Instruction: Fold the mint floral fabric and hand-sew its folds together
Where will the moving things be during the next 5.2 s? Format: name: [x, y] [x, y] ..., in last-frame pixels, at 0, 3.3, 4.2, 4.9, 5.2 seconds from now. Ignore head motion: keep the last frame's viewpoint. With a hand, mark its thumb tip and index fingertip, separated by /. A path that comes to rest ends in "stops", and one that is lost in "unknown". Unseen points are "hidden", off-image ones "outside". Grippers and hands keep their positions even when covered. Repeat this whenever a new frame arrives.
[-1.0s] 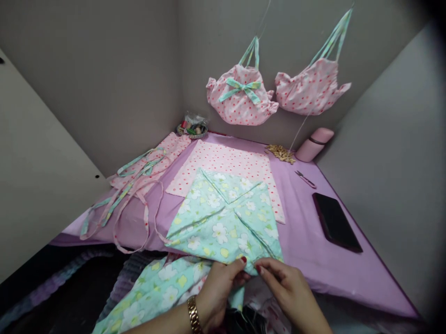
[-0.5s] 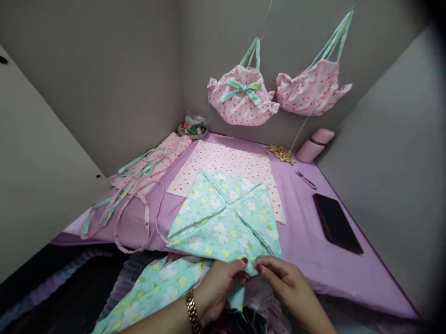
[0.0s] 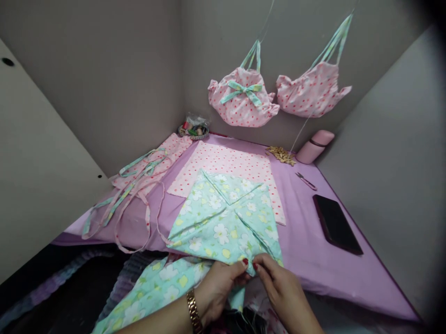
sewing needle with thread: [252, 265] hidden [346, 216] [275, 237] [294, 226]
left hand: [251, 261]/[249, 262] [250, 257]/[239, 285] [250, 257]/[237, 284] [250, 256]/[238, 286] [250, 257]/[238, 288]
right hand: [256, 264]/[252, 271] [318, 229]/[311, 220] [349, 218]/[347, 217] [280, 240]/[275, 241] [298, 230]/[294, 228]

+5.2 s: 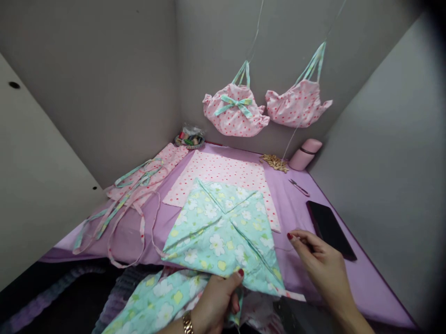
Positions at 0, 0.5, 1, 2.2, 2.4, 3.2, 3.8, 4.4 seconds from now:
sewing needle with thread: [288, 234] [289, 242] [252, 267] [249, 275] [247, 276] [244, 273] [245, 273] [241, 271]
left hand: [246, 267]/[235, 301] [244, 269]/[242, 287] [235, 261]/[236, 267] [240, 266]/[240, 275] [239, 266]/[239, 274] [239, 267]/[239, 270] [241, 268]/[240, 270] [243, 269]/[241, 269]
right hand: [291, 237]/[288, 236] [293, 244]/[293, 244] [254, 269]/[252, 280] [255, 279]/[247, 282] [253, 279]/[246, 286] [249, 273]/[242, 282] [248, 273]/[246, 285] [245, 273]/[240, 271]

